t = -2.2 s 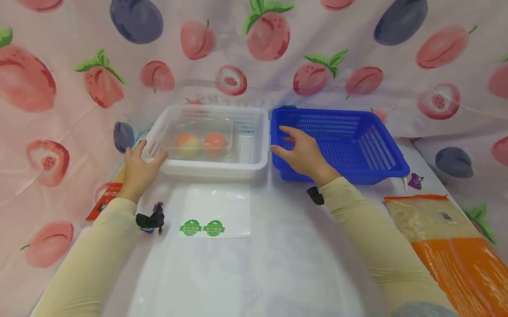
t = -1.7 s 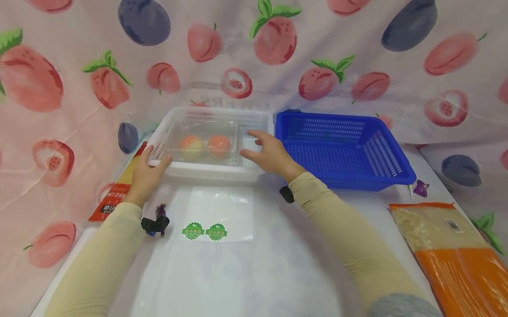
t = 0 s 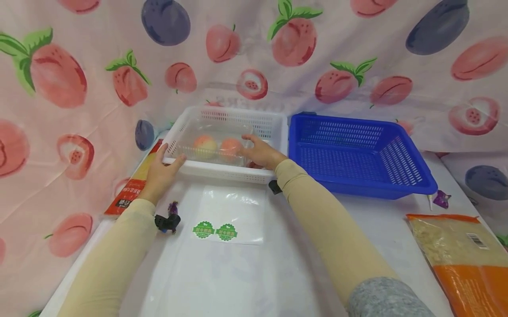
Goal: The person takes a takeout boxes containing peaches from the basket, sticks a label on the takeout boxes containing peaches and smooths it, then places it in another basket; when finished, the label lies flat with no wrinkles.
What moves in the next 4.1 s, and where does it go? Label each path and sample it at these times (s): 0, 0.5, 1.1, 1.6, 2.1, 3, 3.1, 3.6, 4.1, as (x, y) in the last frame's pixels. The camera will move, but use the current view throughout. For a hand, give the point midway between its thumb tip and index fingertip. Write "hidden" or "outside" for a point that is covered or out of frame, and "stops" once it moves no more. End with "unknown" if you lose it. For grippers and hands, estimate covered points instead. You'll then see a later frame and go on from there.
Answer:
clear plastic box of peaches: (214, 142) (216, 136) (228, 120) (246, 116) (267, 129) (322, 172) (326, 178) (334, 207) (330, 228)
right hand: (240, 143) (242, 139) (255, 124) (280, 120) (308, 132) (369, 177) (373, 184) (382, 212) (375, 232)

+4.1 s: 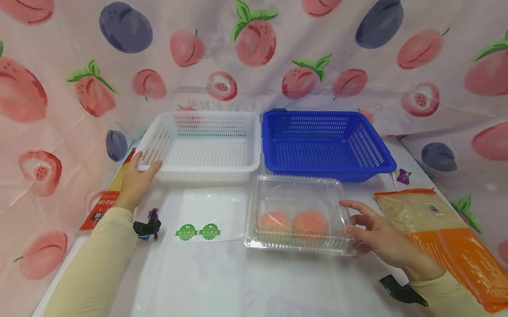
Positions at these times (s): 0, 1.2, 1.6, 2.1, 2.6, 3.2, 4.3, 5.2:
clear plastic box of peaches: (299, 214) (301, 204) stops
right hand: (341, 213) (338, 203) (340, 202) (343, 200) (352, 191) (321, 189) (235, 231) (220, 247)

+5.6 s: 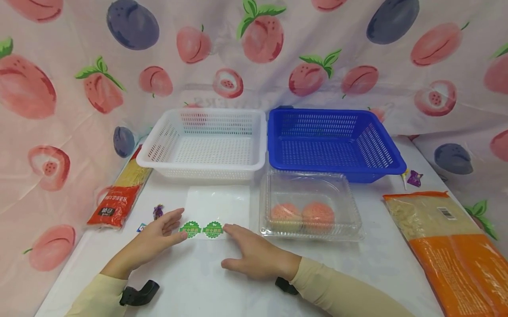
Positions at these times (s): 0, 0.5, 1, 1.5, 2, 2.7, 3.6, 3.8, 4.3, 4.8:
round green label sticker: (214, 230) (215, 230) (218, 233) (215, 231) (210, 226) (208, 219) (217, 220) (218, 221) (219, 220) (234, 208)
white sticker backing sheet: (217, 213) (217, 215) (217, 223) (215, 215) (210, 212) (205, 212) (208, 216) stops
left hand: (189, 220) (190, 221) (191, 218) (202, 222) (199, 220) (192, 214) (201, 214) (201, 215) (202, 215) (198, 214)
right hand: (225, 242) (225, 242) (225, 243) (224, 245) (222, 242) (224, 218) (221, 222) (221, 223) (224, 221) (235, 208)

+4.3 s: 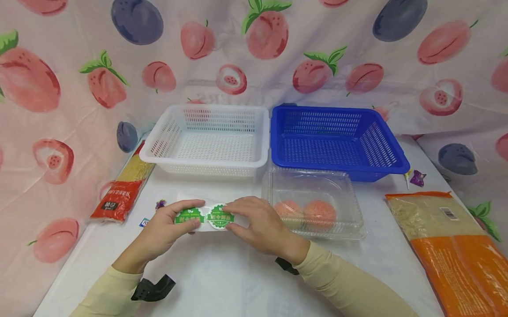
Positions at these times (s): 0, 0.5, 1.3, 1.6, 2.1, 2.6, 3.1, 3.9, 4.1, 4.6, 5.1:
round green label sticker: (221, 217) (236, 204) (257, 196) (262, 194) (281, 191) (302, 190) (312, 193) (312, 192) stops
left hand: (204, 211) (200, 210) (195, 212) (194, 214) (197, 217) (195, 213) (195, 211) unknown
right hand: (226, 217) (237, 205) (259, 197) (265, 195) (283, 191) (304, 190) (313, 192) stops

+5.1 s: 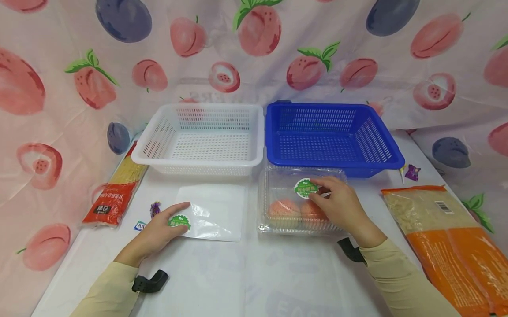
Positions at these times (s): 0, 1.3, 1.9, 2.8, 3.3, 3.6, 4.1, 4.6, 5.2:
left hand: (191, 215) (192, 215) (193, 215) (192, 213) (189, 204) (202, 205) (224, 203) (246, 188) (268, 188)
right hand: (312, 188) (310, 188) (308, 190) (299, 198) (302, 197) (307, 189) (308, 186) (330, 178) (339, 188)

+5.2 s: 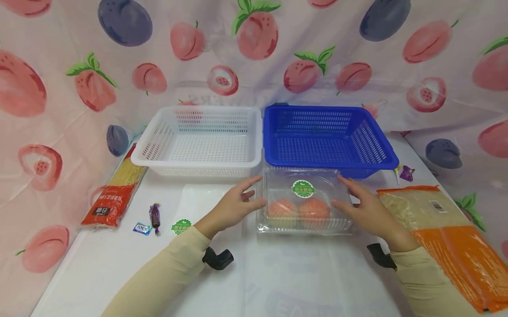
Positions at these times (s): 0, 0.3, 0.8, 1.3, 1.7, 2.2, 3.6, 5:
clear plastic box of peaches: (304, 202) (304, 202) (305, 205) (317, 201) (332, 177) (342, 143) (344, 132) (324, 138)
round green label sticker: (302, 188) (303, 189) (305, 193) (316, 188) (331, 166) (342, 131) (344, 122) (322, 129)
left hand: (266, 188) (268, 191) (269, 199) (277, 194) (290, 171) (299, 146) (279, 159) (281, 153)
right hand: (336, 188) (338, 192) (338, 198) (355, 193) (373, 171) (384, 136) (378, 124) (357, 135)

